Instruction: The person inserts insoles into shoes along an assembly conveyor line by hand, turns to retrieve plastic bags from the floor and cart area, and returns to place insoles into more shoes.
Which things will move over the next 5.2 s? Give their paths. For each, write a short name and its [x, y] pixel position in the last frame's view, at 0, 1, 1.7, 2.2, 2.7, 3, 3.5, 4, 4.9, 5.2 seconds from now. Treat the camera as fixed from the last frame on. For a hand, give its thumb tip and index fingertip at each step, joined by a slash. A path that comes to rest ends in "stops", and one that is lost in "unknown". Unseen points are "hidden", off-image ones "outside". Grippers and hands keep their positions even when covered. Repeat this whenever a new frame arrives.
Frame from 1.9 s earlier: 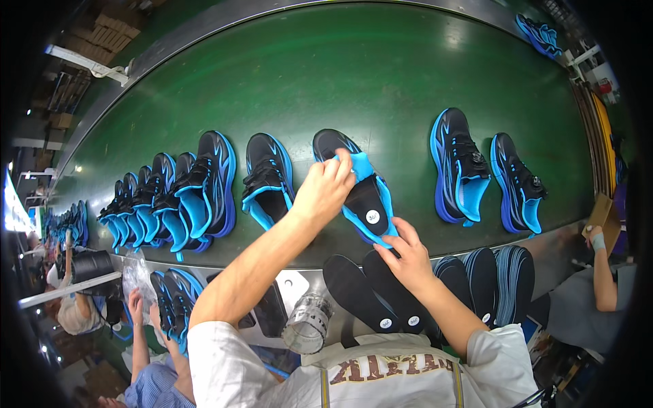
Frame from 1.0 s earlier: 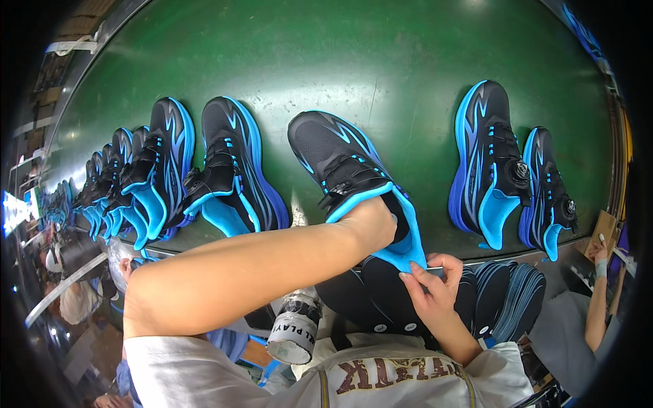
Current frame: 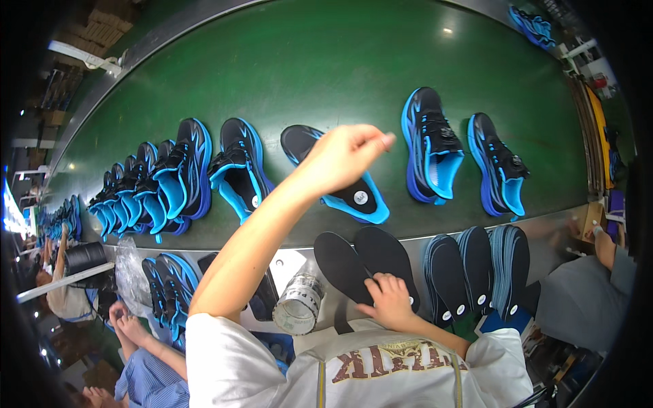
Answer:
black and blue sneaker: [431, 146] [430, 158] [431, 157] [424, 156] [427, 154] [430, 153] [424, 159] [450, 163] [435, 154] [429, 142]
black insole with size sticker: [386, 266] [450, 179] [432, 163] [424, 165] [427, 172] [431, 174] [423, 174] [453, 172] [437, 156] [439, 156]
black insole with size sticker: hidden [405, 267] [405, 267] [405, 267] [405, 267] [405, 267] [405, 267] [405, 267] [405, 267] [421, 252]
left hand: [385, 145]/[381, 148] [431, 121]/[419, 135] [437, 128]/[422, 135] [432, 129]/[418, 140] [435, 147]/[432, 134] [430, 159]/[431, 142] [412, 152]/[407, 147] [407, 145]/[402, 159] [417, 124]/[408, 116] [503, 139]/[483, 113]
right hand: [360, 307]/[368, 283] [473, 213]/[474, 212] [439, 189]/[441, 188] [426, 184]/[425, 178] [425, 204]/[431, 204] [440, 218]/[447, 213] [435, 228]/[445, 212] [456, 241]/[470, 216] [437, 198]/[441, 173] [431, 281]/[441, 257]

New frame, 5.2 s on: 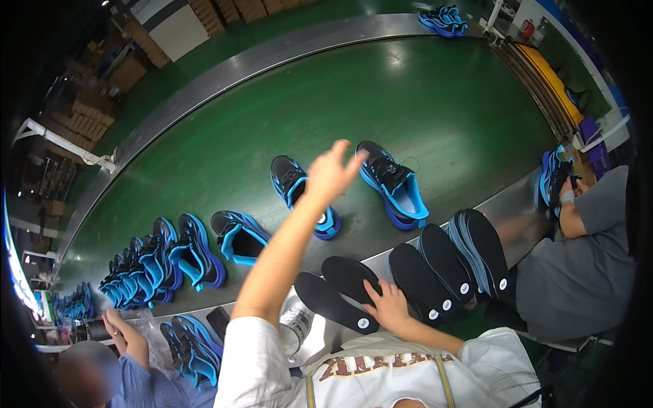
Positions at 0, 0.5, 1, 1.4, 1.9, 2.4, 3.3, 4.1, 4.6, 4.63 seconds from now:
black and blue sneaker: [392, 185] [386, 187] [386, 187] [386, 186] [382, 189] [380, 188] [378, 185] [375, 181] stops
black insole with size sticker: [357, 284] [394, 268] [391, 189] [392, 191] [387, 197] [385, 200] [388, 196] hidden hidden hidden
left hand: [365, 158]/[344, 144] [387, 162]/[373, 169] [387, 159]/[371, 174] [385, 159]/[375, 175] [378, 168]/[370, 178] [381, 183]/[377, 168] [297, 317]/[290, 313] [340, 308]/[330, 294] [350, 297]/[335, 283] [351, 296]/[335, 282]
right hand: [366, 307]/[366, 283] [417, 290]/[416, 285] [394, 205]/[399, 201] [401, 212]/[406, 208] [393, 215]/[394, 210] [390, 225]/[396, 224] [387, 225]/[388, 209] outside [311, 299]/[299, 285] [326, 293]/[319, 275]

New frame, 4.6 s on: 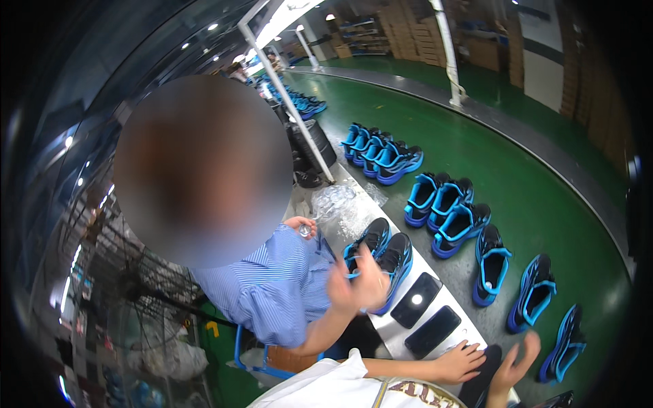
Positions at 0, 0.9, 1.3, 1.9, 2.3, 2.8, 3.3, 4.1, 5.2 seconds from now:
black and blue sneaker: [491, 265] [491, 265] [491, 265] [491, 265] [491, 265] [483, 256] [536, 290] stops
black and blue sneaker: [532, 294] [532, 294] [532, 294] [532, 294] [532, 294] [532, 294] [547, 314] stops
black insole with size sticker: [492, 270] [492, 270] [492, 270] [492, 270] [492, 270] [479, 256] [537, 294] [542, 300] [542, 300]
black insole with size sticker: [537, 300] [537, 300] [537, 300] [537, 300] [537, 300] [537, 300] [552, 319] stops
right hand: [508, 352]/[525, 339] [458, 397]/[475, 380] [461, 392]/[478, 375] [458, 397]/[474, 379] [456, 397]/[471, 379] [454, 400]/[468, 384] [460, 399]/[473, 383] unknown

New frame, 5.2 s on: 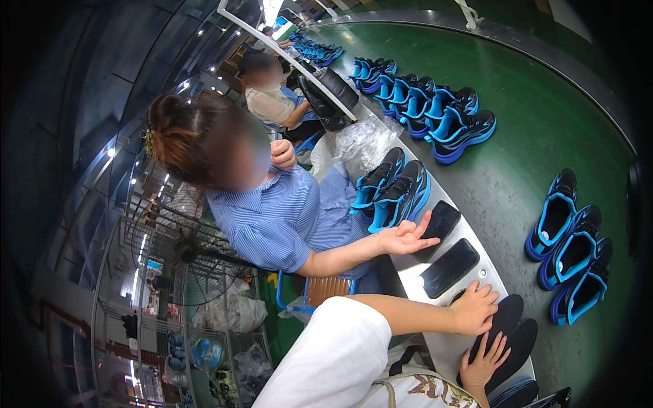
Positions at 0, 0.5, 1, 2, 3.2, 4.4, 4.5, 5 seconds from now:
clear plastic bag: hidden hidden hidden hidden [325, 363] [346, 357] [349, 360] [352, 365]
left hand: [489, 322]/[489, 311] [490, 325]/[490, 315] [490, 330]/[491, 320] [503, 329]/[511, 307] [347, 406]/[348, 405] [348, 370]/[349, 369] [350, 371]/[352, 369] [348, 363]/[343, 366]

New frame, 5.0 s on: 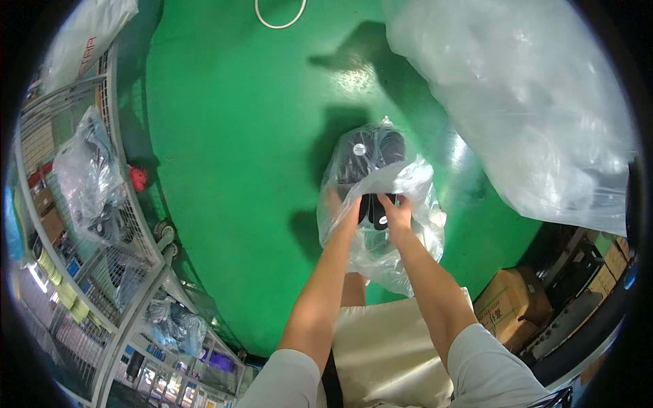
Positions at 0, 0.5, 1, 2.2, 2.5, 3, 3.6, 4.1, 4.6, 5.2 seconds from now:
clear plastic bag: [380, 209] [378, 211] [415, 266] hidden hidden [595, 308] hidden hidden hidden hidden
stack of black and blue insoles: [357, 175] [357, 175] [354, 229] hidden hidden [622, 276] hidden hidden hidden hidden
stack of black and blue insoles: [388, 177] [394, 177] [424, 235] [587, 339] [560, 357] hidden [601, 328] hidden hidden hidden
left hand: [358, 191]/[330, 186] [357, 202]/[350, 194] [338, 276]/[357, 272] unknown
right hand: [384, 196]/[392, 193] [382, 208]/[383, 198] [440, 285]/[422, 275] [585, 358]/[583, 358] [540, 389]/[542, 379] unknown

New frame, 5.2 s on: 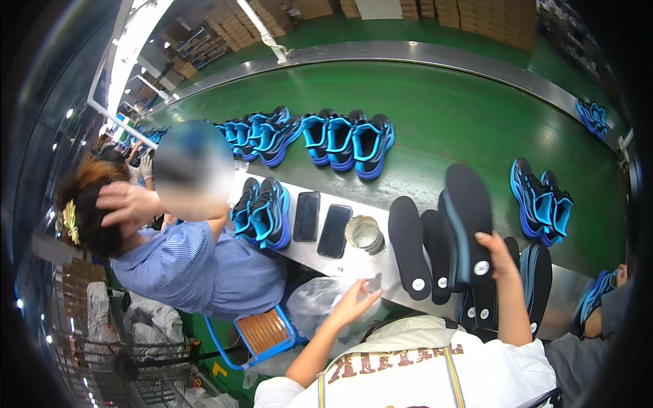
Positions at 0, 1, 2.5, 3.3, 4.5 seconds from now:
clear plastic bag: [324, 306] [359, 315] outside [328, 364] [338, 366]
stack of black and blue insoles: [466, 224] [443, 249] stops
left hand: [379, 296]/[367, 281] [368, 313]/[342, 312] outside/[346, 407] [330, 385]/[301, 375] [352, 371]/[328, 361]
right hand: [479, 237]/[474, 227] [470, 270]/[474, 249] outside [326, 371]/[323, 363] [331, 371]/[328, 372]

